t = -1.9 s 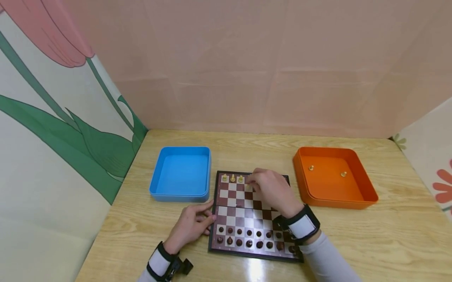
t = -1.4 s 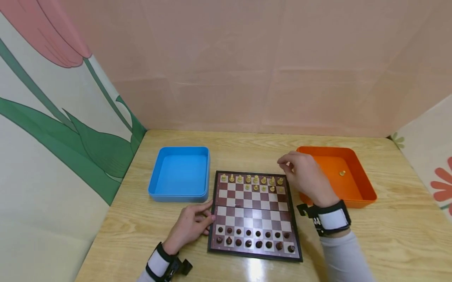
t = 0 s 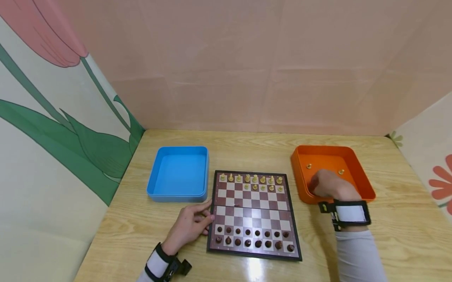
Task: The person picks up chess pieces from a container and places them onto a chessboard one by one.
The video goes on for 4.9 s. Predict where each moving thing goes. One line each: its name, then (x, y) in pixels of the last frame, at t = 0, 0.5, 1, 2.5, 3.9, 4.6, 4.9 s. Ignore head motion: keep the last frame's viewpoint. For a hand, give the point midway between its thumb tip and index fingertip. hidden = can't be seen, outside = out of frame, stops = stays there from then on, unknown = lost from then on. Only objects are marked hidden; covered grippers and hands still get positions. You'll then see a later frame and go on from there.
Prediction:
gold chess pawn: hidden hidden (309, 182) (272, 170) (238, 184) stops
right hand: (325, 190) (330, 190) (322, 182) (285, 171) (249, 184) stops

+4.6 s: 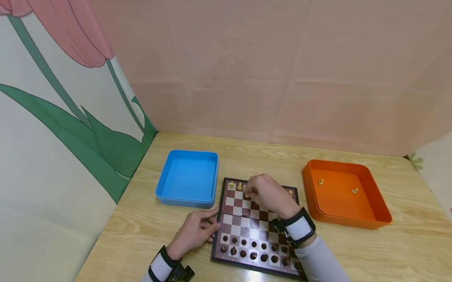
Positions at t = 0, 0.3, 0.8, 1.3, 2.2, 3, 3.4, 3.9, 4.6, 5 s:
right hand: (257, 196) (257, 196) (257, 196) (264, 188) (312, 173) (335, 185) stops

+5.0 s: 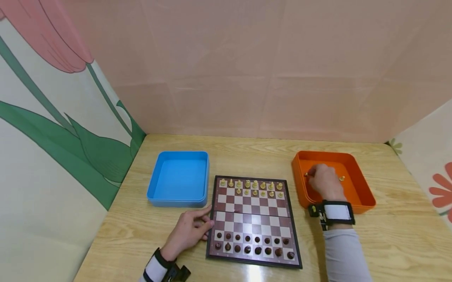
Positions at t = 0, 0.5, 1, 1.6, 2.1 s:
gold chess pawn: (307, 174) (308, 167) (300, 160) (265, 161) (240, 171)
right hand: (321, 177) (320, 170) (314, 157) (278, 159) (252, 171)

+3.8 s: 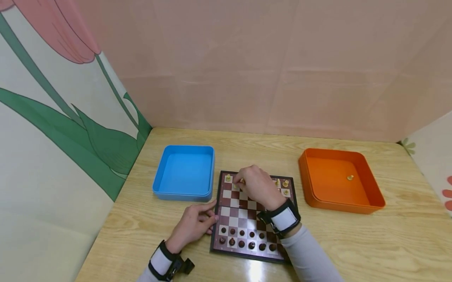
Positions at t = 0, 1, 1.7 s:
right hand: (246, 184) (247, 182) (265, 171)

